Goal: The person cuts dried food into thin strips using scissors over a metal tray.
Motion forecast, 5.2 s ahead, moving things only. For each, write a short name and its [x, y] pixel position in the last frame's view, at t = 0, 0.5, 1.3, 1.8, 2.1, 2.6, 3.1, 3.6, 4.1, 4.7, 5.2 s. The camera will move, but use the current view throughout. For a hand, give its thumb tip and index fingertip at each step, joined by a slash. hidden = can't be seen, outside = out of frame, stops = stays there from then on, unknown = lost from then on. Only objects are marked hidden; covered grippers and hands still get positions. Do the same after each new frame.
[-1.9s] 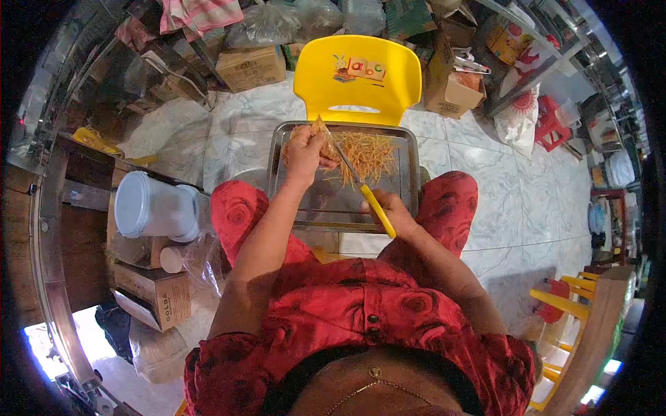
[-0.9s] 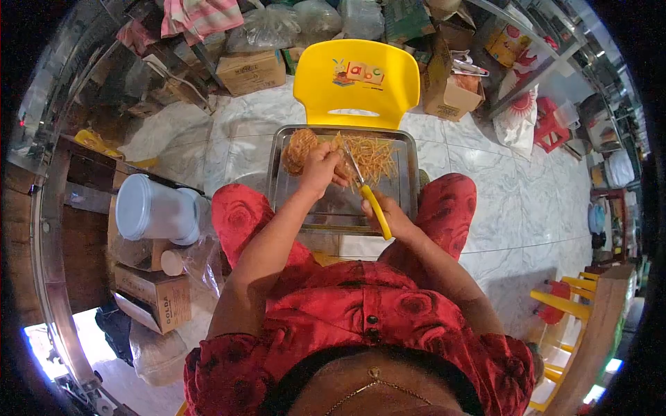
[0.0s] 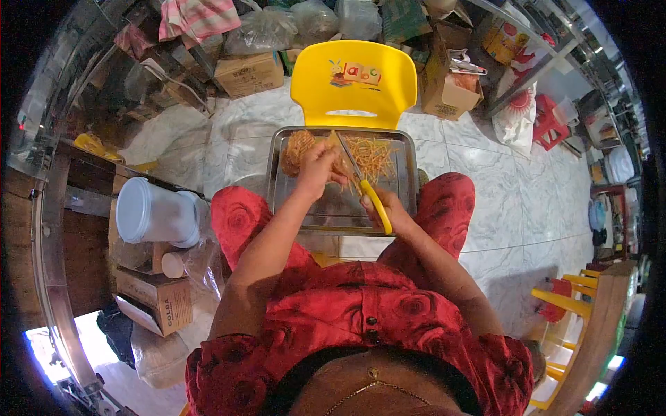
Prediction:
orange dried food sheet: [334, 145] [318, 136] [319, 137] [324, 139] [323, 139] [322, 139] [331, 147] [329, 144] [330, 148] [336, 165] [337, 167]
left hand: [337, 150]/[341, 151] [317, 137]/[321, 135] [322, 141]/[324, 135] [326, 144]/[330, 144] [325, 142]/[329, 142] [321, 141]/[325, 136] [331, 149]/[336, 150] [328, 147]/[333, 149] [329, 149]/[332, 150] [332, 153]/[336, 154] [332, 154]/[336, 154]

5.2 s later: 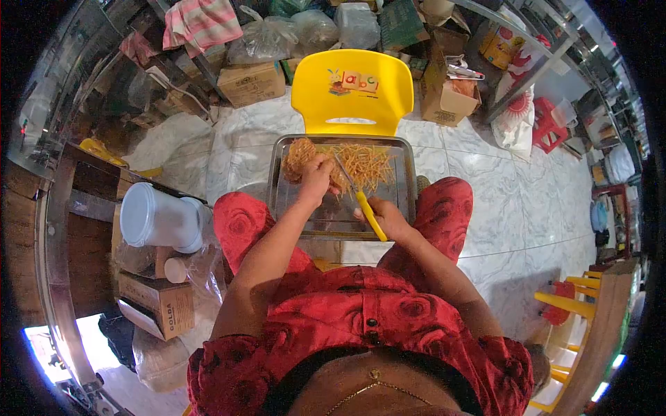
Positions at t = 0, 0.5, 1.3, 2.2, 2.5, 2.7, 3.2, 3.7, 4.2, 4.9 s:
orange dried food sheet: [336, 173] [337, 175] [338, 176] [338, 175] [335, 175] [327, 168] [310, 146] [313, 149] stops
left hand: [331, 161]/[335, 160] [331, 161]/[335, 164] [334, 166]/[333, 170] [333, 162]/[336, 163] [332, 159]/[332, 162] [331, 156]/[326, 163] [312, 148]/[313, 151] [311, 145]/[315, 144] [315, 147]/[318, 145] [317, 150]/[318, 149]

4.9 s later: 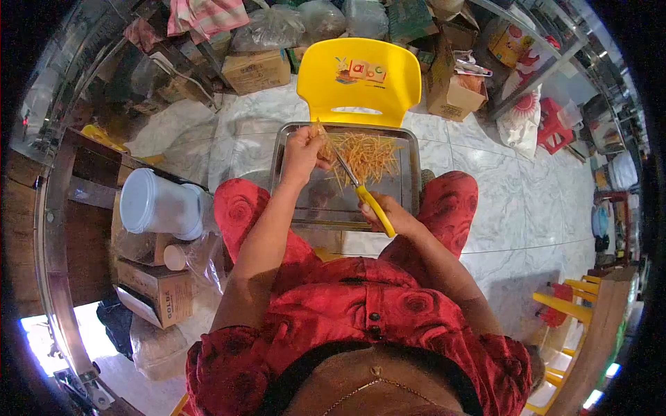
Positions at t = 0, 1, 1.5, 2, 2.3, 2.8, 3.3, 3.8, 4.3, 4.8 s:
orange dried food sheet: [322, 135] [319, 136] [317, 136] [319, 137] [320, 138] [322, 138] [322, 137] [322, 138] [330, 143] [333, 150]
left hand: [322, 138]/[324, 136] [325, 145]/[323, 133] [323, 145]/[320, 134] [325, 146]/[323, 137] [326, 148]/[325, 143] [328, 150]/[327, 146] [325, 144]/[326, 145] [326, 145]/[328, 145] [331, 149]/[331, 149] [335, 153]/[334, 153]
right hand: [361, 207]/[359, 206] [358, 211]/[363, 209] [356, 216]/[366, 208] [357, 217]/[374, 211] [360, 217]/[373, 206] [368, 214]/[374, 202] [370, 212]/[377, 201] [367, 214]/[374, 204] stops

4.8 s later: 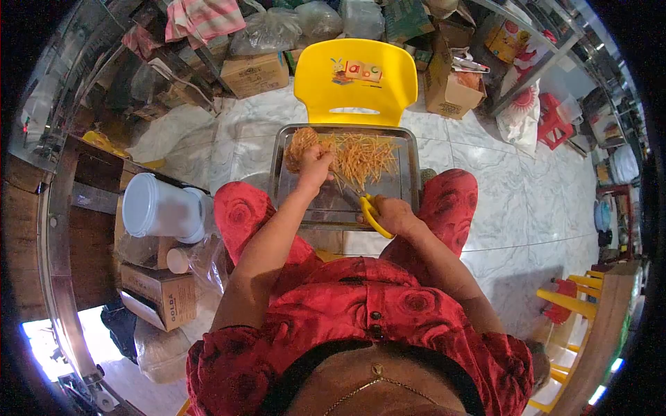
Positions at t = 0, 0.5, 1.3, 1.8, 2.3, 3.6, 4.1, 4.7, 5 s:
yellow-handled scissors: [364, 201] [365, 203] [365, 207] [365, 205] [365, 192] [362, 183] [363, 185] [351, 152] [349, 156]
orange dried food sheet: [331, 151] [332, 157] [338, 160] [339, 159] [326, 142] [322, 134] [322, 132] [308, 119] [311, 121]
left hand: [332, 154]/[332, 153] [333, 157]/[332, 156] [343, 166]/[339, 163] [343, 165]/[339, 162] [323, 147]/[327, 145] [322, 140]/[325, 138] [323, 138]/[326, 137] [311, 121]/[313, 123] [313, 122]/[315, 124]
right hand: [366, 216]/[376, 206] [368, 212]/[378, 209] [369, 215]/[379, 212] [370, 214]/[378, 207] [366, 207]/[375, 196] [360, 197]/[360, 199] [360, 199]/[362, 199] [348, 159]/[352, 174] [347, 168]/[347, 173]

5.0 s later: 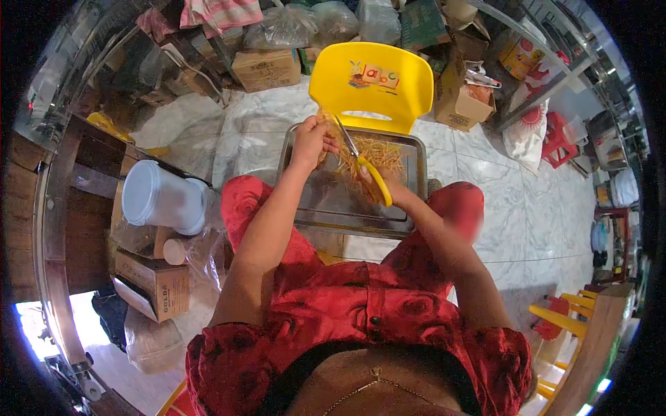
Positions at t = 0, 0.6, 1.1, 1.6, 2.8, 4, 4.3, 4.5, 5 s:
orange dried food sheet: [326, 122] [333, 124] [332, 126] [337, 130] [323, 126] [336, 135] [336, 135] [345, 141] [324, 127]
left hand: [328, 123]/[330, 125] [331, 129]/[335, 132] [331, 129]/[335, 129] [338, 135]/[343, 137] [323, 125]/[327, 126] [339, 137]/[343, 138] [340, 140]/[344, 141] [348, 146]/[350, 149] [324, 129]/[328, 131]
right hand: [359, 172]/[357, 177] [359, 178]/[358, 184] [360, 179]/[358, 178] [361, 173]/[359, 180] [358, 183]/[360, 192] [358, 181]/[357, 182] stops

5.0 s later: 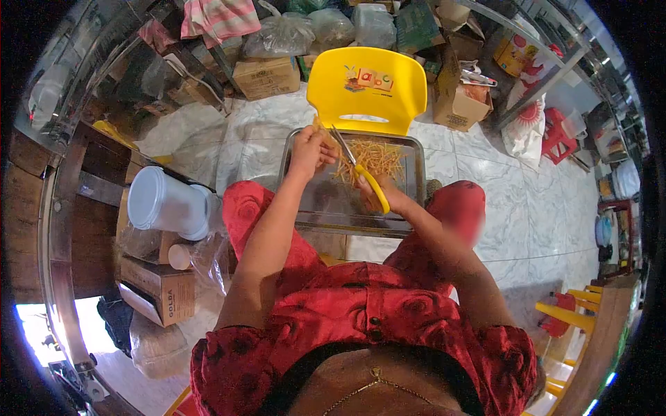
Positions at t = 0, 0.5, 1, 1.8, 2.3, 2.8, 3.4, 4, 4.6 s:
yellow-handled scissors: [360, 170] [356, 175] [358, 174] [360, 171] [361, 170] [362, 171] [374, 165] [357, 175] [357, 174]
orange dried food sheet: [322, 130] [317, 129] [317, 126] [327, 131] [336, 137] [341, 142] [343, 148] [320, 130] [317, 131]
left hand: [322, 132]/[325, 133] [317, 128]/[320, 126] [320, 129]/[323, 128] [330, 136]/[335, 137] [338, 141]/[342, 144] [341, 146]/[346, 148] [348, 153]/[351, 156] [324, 135]/[327, 135] [323, 134]/[324, 135]
right hand: [357, 180]/[356, 186] [354, 188]/[354, 186] [354, 186]/[358, 189] [357, 184]/[359, 186] [357, 182]/[359, 187] [358, 182]/[359, 183] [367, 172]/[370, 183] [356, 185]/[356, 191] [354, 186]/[357, 189]

